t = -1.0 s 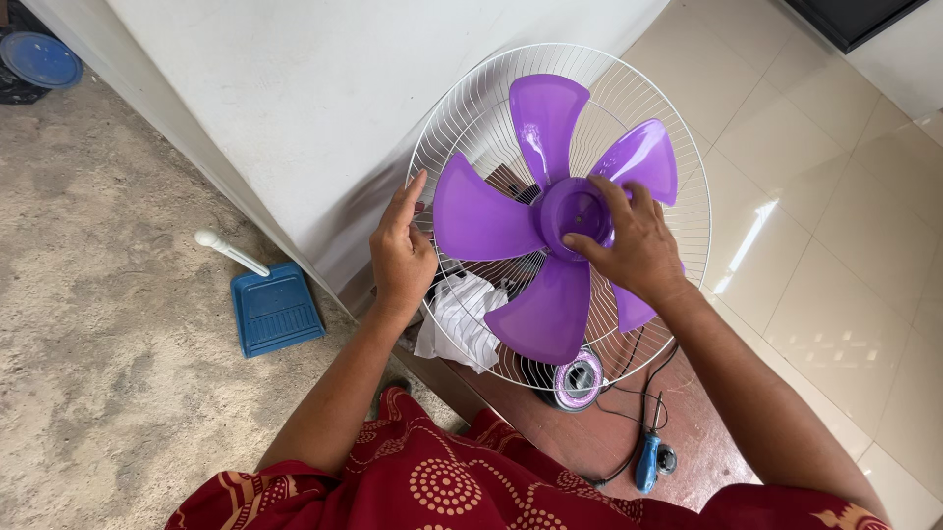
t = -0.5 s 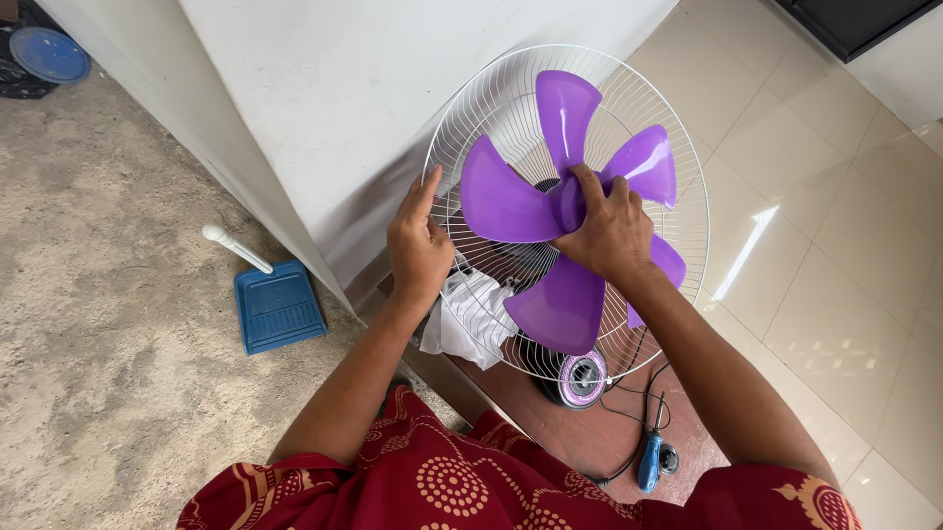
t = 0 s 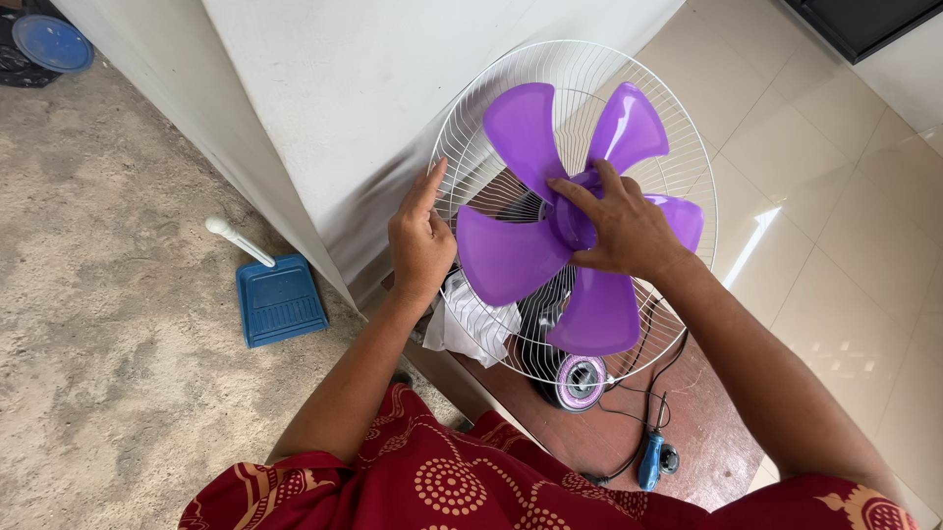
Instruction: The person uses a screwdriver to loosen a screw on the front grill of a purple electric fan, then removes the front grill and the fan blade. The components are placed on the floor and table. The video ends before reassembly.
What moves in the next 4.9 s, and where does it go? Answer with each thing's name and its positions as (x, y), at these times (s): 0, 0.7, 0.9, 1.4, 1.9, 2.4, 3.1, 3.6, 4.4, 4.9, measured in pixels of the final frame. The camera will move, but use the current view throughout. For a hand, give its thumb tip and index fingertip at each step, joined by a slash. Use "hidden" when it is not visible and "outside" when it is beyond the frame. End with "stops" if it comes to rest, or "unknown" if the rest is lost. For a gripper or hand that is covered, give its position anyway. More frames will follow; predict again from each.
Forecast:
purple five-blade fan propeller: (584, 213) (598, 213) (630, 192) (610, 203) (588, 207) (638, 189) (752, 277) (775, 404) outside outside
left hand: (428, 216)/(441, 164) (435, 212)/(446, 161) (433, 213)/(446, 158) (435, 206)/(450, 152) (491, 257)/(518, 216) (506, 302)/(524, 272) (544, 363)/(559, 339) (573, 455)/(601, 455) outside outside
right hand: (570, 266)/(557, 182) (570, 256)/(588, 173) (614, 243)/(610, 160) (588, 244)/(623, 159) (568, 246)/(619, 168) (611, 221)/(698, 155) (717, 326)/(832, 271) (741, 445)/(857, 424) outside outside

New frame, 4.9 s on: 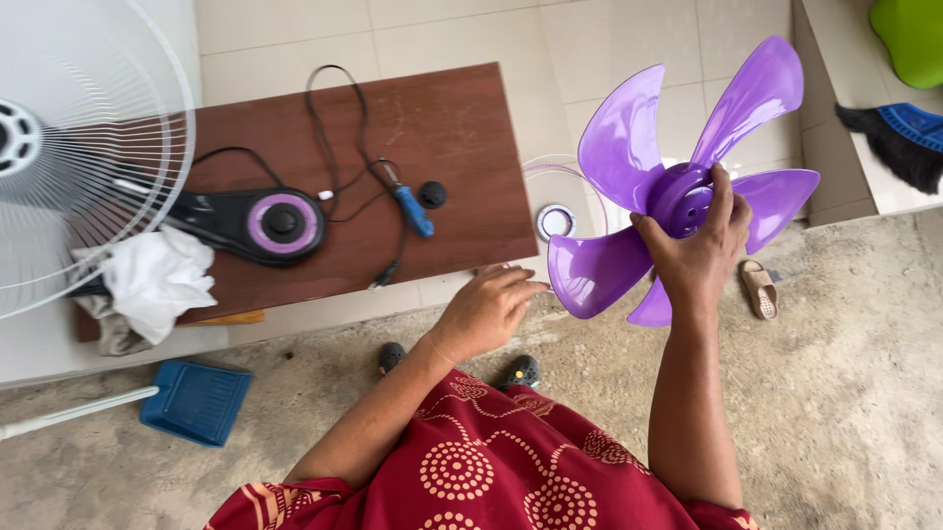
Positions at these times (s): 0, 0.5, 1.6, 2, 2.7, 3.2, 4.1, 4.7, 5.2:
purple five-blade fan propeller: (685, 202) (707, 251) (584, 250) (575, 253) (559, 253) stops
small round black cap nut: (432, 194) (432, 194) (432, 194) (432, 194) (432, 194) (432, 194) (432, 194) (432, 194) (453, 183)
black power plug with cord: (385, 275) (385, 275) (385, 275) (385, 275) (385, 275) (385, 275) (385, 275) (385, 275) (396, 254)
left hand: (530, 302)/(544, 286) (609, 323)/(626, 310) (594, 251)/(584, 242) (588, 252)/(578, 244) (616, 244)/(604, 233) (619, 244)/(609, 228) (393, 335)/(368, 310) (347, 234)/(339, 211) (403, 266)/(395, 223)
right hand: (638, 223)/(723, 166) (688, 261)/(752, 222) (588, 245)/(598, 207) (577, 249)/(583, 215) (584, 254)/(590, 227) (586, 232)/(589, 200) (397, 283)/(377, 244) (405, 184)/(391, 158) (441, 192)/(431, 167)

